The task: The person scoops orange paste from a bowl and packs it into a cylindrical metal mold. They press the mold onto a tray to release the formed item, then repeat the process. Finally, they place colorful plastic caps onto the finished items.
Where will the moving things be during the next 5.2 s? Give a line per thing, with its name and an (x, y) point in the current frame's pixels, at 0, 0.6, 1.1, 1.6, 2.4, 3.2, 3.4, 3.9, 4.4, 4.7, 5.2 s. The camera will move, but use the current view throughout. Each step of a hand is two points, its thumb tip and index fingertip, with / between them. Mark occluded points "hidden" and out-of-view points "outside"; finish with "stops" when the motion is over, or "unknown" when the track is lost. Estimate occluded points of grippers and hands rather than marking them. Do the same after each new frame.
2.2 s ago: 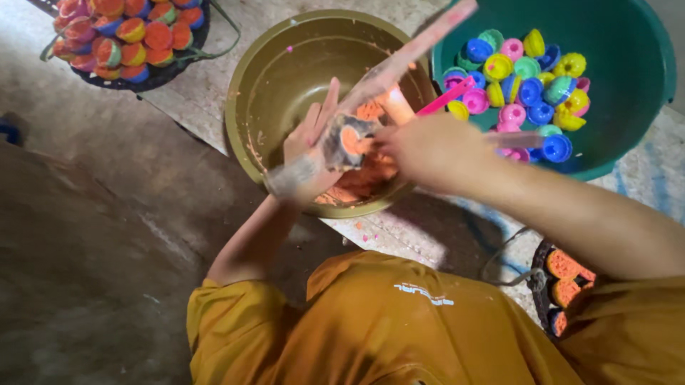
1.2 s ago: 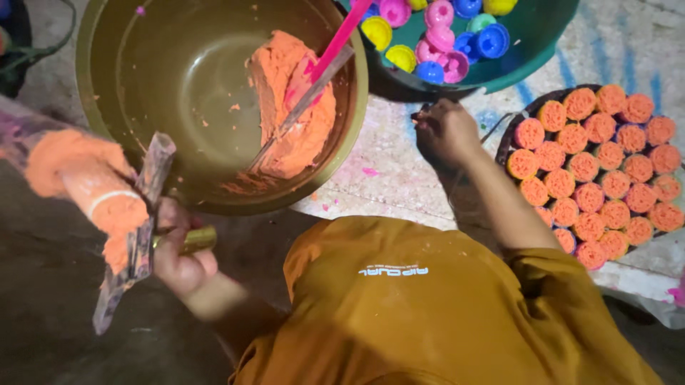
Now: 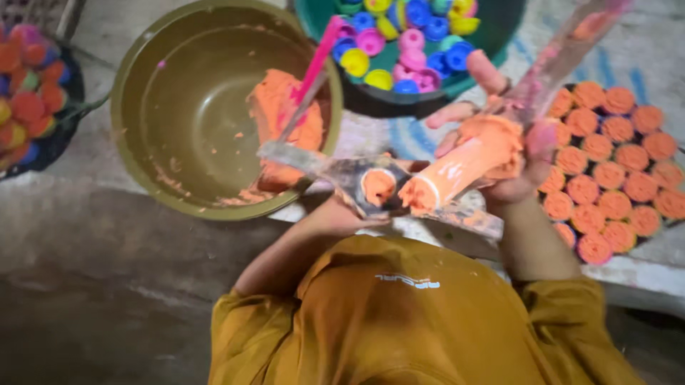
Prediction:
hand press with cylindrical mold: (428, 187) (515, 252) (684, 237) outside outside outside outside outside outside outside outside
left hand: (399, 217)/(410, 184) (541, 266)/(530, 262) outside outside outside outside outside outside (548, 132)/(563, 108) (483, 145)/(493, 123) (444, 155)/(453, 143)
right hand: (556, 131)/(496, 68) (582, 284)/(564, 262) outside outside outside outside outside outside outside (659, 127)/outside (473, 24)/outside

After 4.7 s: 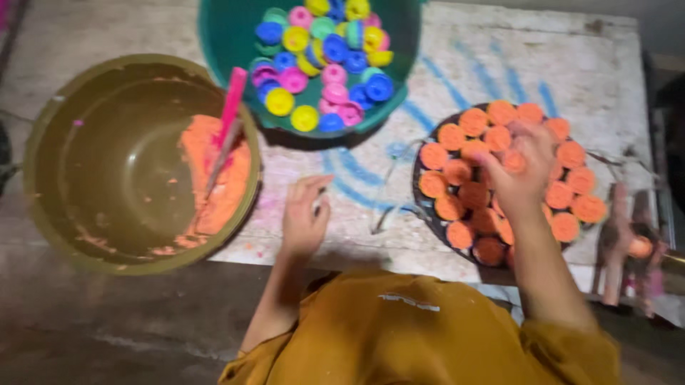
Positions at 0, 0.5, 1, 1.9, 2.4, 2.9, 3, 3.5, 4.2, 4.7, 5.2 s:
blue plastic cap: hidden hidden hidden (459, 184) (444, 157) (451, 162) (451, 162) (451, 162) (458, 161) (457, 158) (456, 141)
yellow plastic cap: hidden hidden hidden (377, 192) (415, 158) (472, 128) (473, 135) (476, 136) (476, 136) (468, 134) (465, 131)
mint green plastic cap: hidden hidden hidden (370, 215) (410, 182) (436, 155) (434, 146) (456, 134) (496, 111) stops
blue plastic cap: hidden hidden hidden (387, 200) (431, 168) (460, 141) (458, 134) (535, 101) (558, 117) (520, 116) (520, 116)
left hand: (326, 199)/(331, 178) (298, 213)/(306, 199) (321, 186)/(333, 174) (358, 182)/(381, 174) (398, 149)/(426, 153) (444, 123)/(453, 134) (440, 117)/(447, 120) (495, 108)/(497, 81) (443, 173)/(446, 164) (442, 158)/(441, 160) (340, 92)/(345, 77)
right hand: (480, 156)/(509, 157) (320, 76)/(333, 31) (304, 103)/(305, 67) (443, 206)/(458, 166) (431, 178)/(454, 144) (481, 125)/(478, 117) (481, 128)/(481, 121) (510, 105)/(505, 96) (532, 118)/(532, 109) (468, 141)/(469, 130) (441, 94)/(442, 80)

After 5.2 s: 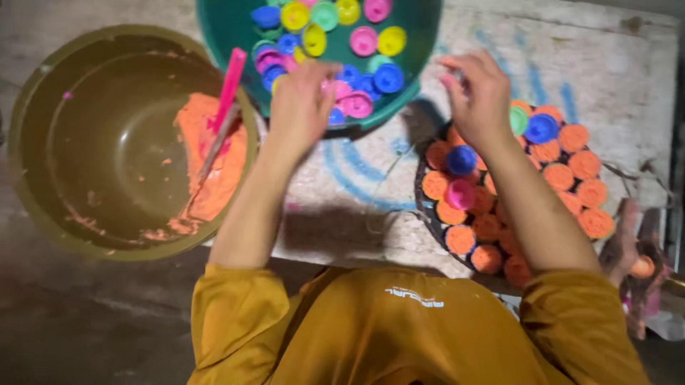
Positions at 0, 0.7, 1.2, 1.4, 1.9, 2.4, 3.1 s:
pink plastic cap: hidden (332, 101) (457, 146) (469, 192) (445, 226) stops
pink plastic cap: hidden (347, 118) (478, 157) (482, 199) (463, 238) (467, 250) (467, 250)
magenta plastic cap: hidden hidden (281, 108) (287, 87) (362, 168) (478, 198) (470, 214)
yellow plastic cap: hidden hidden hidden (267, 90) (390, 149) (483, 172) (454, 180)
left hand: (332, 87)/(337, 72) (338, 142)/(325, 123) (317, 113)/(315, 109) (316, 77)/(321, 75) (354, 135)/(382, 130) (476, 176)/(503, 162) (458, 198)/(463, 182)
right hand: (443, 87)/(445, 71) (342, 117)/(328, 106) (472, 141)/(466, 132) (472, 185)/(469, 175) (477, 226)/(475, 227) (467, 190)/(472, 182) (457, 229)/(477, 190)

